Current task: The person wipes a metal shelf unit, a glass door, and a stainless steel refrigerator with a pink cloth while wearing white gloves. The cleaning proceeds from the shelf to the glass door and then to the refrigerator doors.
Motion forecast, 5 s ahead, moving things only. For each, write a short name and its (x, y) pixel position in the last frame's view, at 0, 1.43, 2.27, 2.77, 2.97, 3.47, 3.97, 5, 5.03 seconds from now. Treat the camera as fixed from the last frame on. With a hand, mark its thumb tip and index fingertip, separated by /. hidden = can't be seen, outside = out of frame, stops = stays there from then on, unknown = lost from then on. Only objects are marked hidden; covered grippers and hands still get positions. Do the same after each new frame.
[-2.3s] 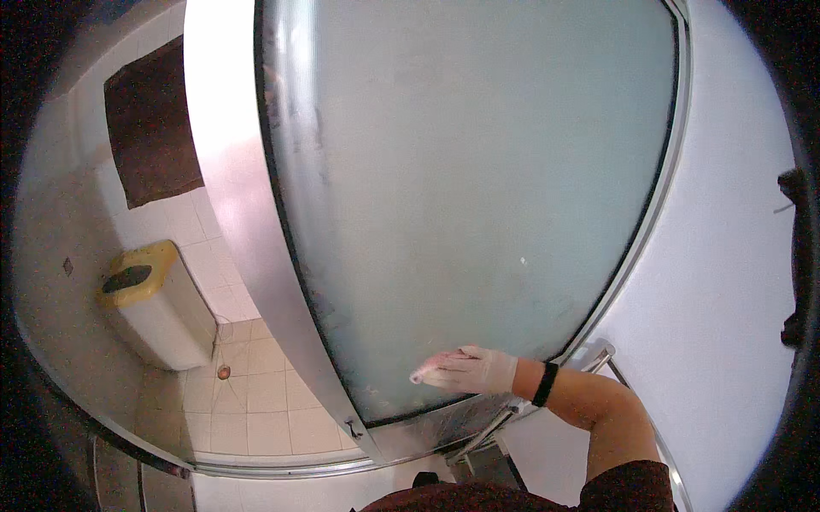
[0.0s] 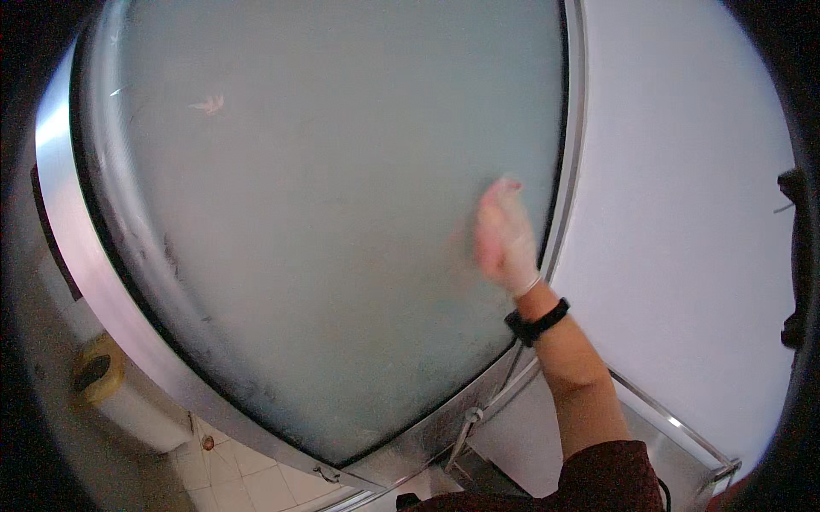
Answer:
pink cloth: (493, 228) (525, 267) (414, 356) (503, 310) (436, 332) (427, 225) (445, 107) hidden hidden
right hand: (476, 244)/(481, 207) (517, 264)/(536, 243) (397, 368)/(392, 346) (512, 294)/(514, 284) (423, 330)/(442, 303) (407, 255)/(410, 205) (416, 110)/(431, 92) unknown

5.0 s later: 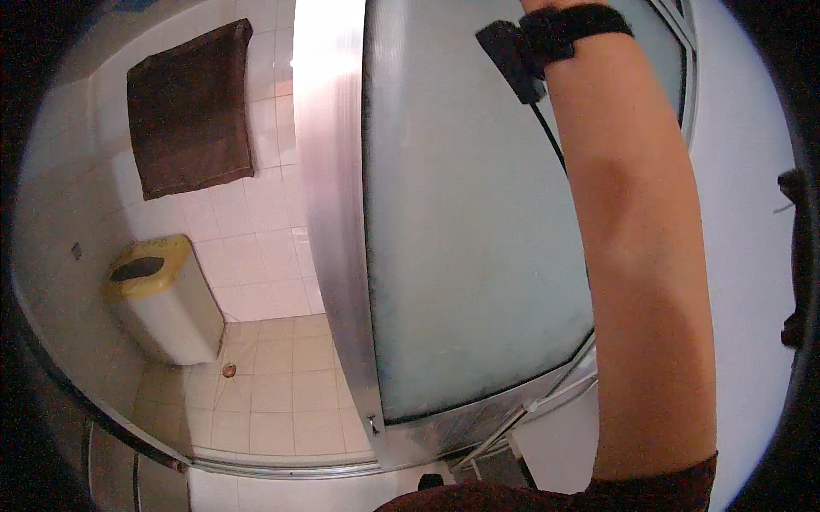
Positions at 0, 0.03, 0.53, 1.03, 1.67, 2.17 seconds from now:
pink cloth: hidden hidden (395, 337) (357, 380) (338, 302) (318, 181)
right hand: outside outside (384, 354)/(371, 327) (371, 398)/(340, 388) outside (319, 220)/(290, 177)

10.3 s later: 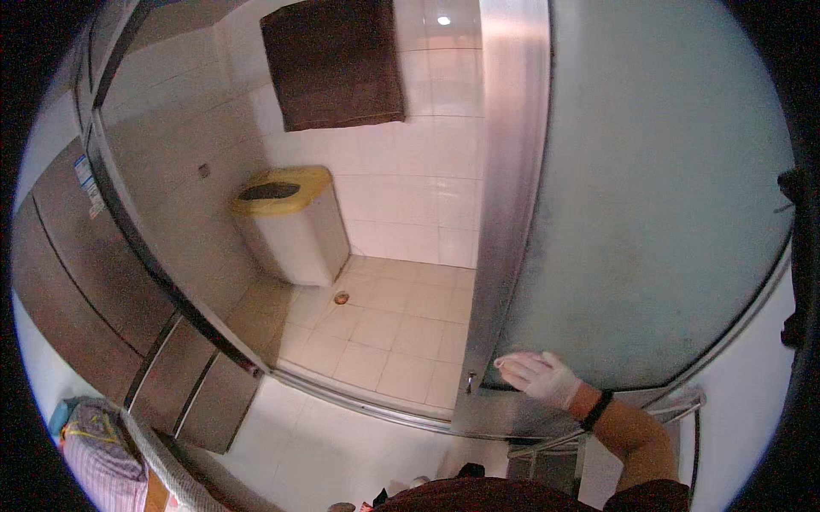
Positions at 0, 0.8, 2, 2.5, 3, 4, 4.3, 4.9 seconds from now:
pink cloth: (518, 364) (444, 346) (176, 301) (94, 325) (57, 296) (91, 350) (42, 289) hidden
left hand: (362, 510)/(363, 506) outside (265, 479)/(269, 483) (247, 492)/(252, 498) (237, 496)/(242, 500) (214, 493)/(218, 496) (219, 491)/(224, 494) (226, 498)/(230, 500)
right hand: (521, 378)/(502, 366) (430, 357)/(425, 341) (181, 305)/(164, 297) (100, 333)/(92, 332) (63, 300)/(57, 299) (92, 352)/(85, 355) (50, 294)/(44, 294) unknown

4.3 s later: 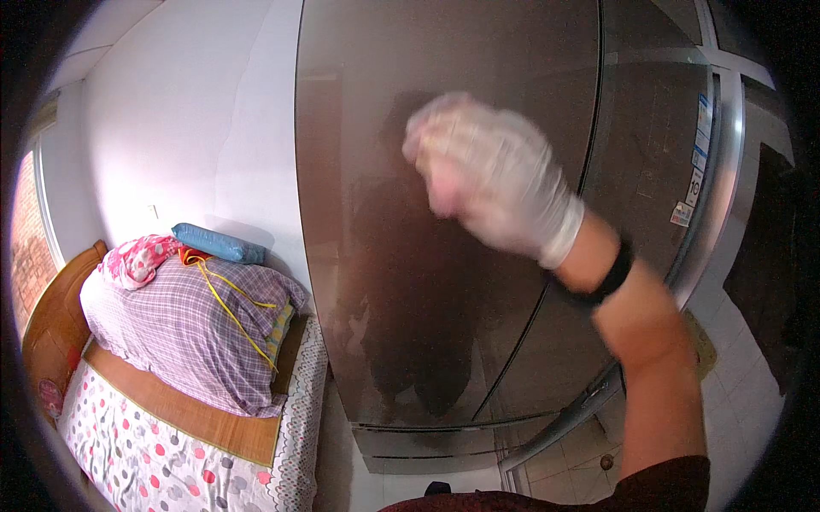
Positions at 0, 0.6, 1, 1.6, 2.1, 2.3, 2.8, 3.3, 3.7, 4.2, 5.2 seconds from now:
pink cloth: (441, 154) (336, 38) (367, 385) outside (468, 365) (482, 383) (620, 38) (605, 170) (550, 360) (667, 79) (615, 315)
right hand: (460, 197)/(438, 172) (346, 73)/(332, 51) (378, 403)/(353, 390) outside (472, 380)/(459, 366) (486, 395)/(474, 390) (624, 41)/(617, 26) (594, 215)/(600, 164) (547, 371)/(540, 353) (667, 52)/(659, 40) (599, 319)/(620, 293)

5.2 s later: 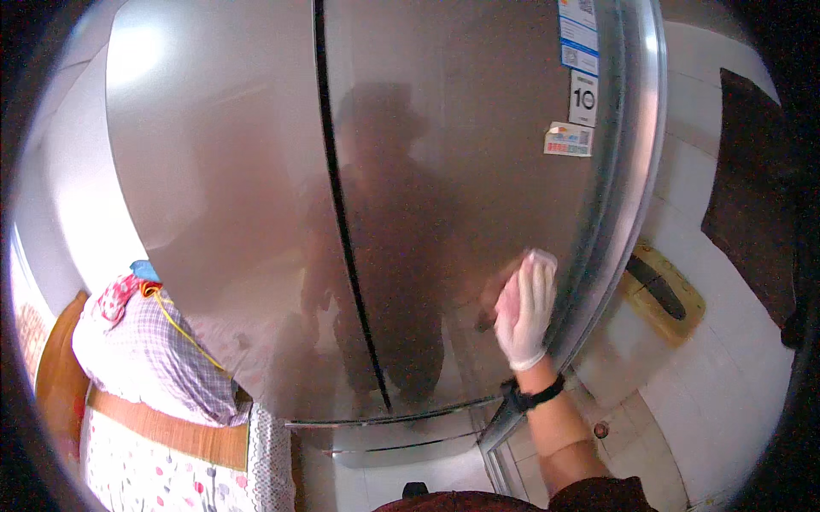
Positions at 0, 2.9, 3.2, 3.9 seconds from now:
pink cloth: (521, 288) (540, 297) (505, 381) (415, 412)
right hand: (502, 295)/(524, 260) (524, 305)/(551, 275) (498, 379)/(531, 364) (421, 400)/(425, 407)

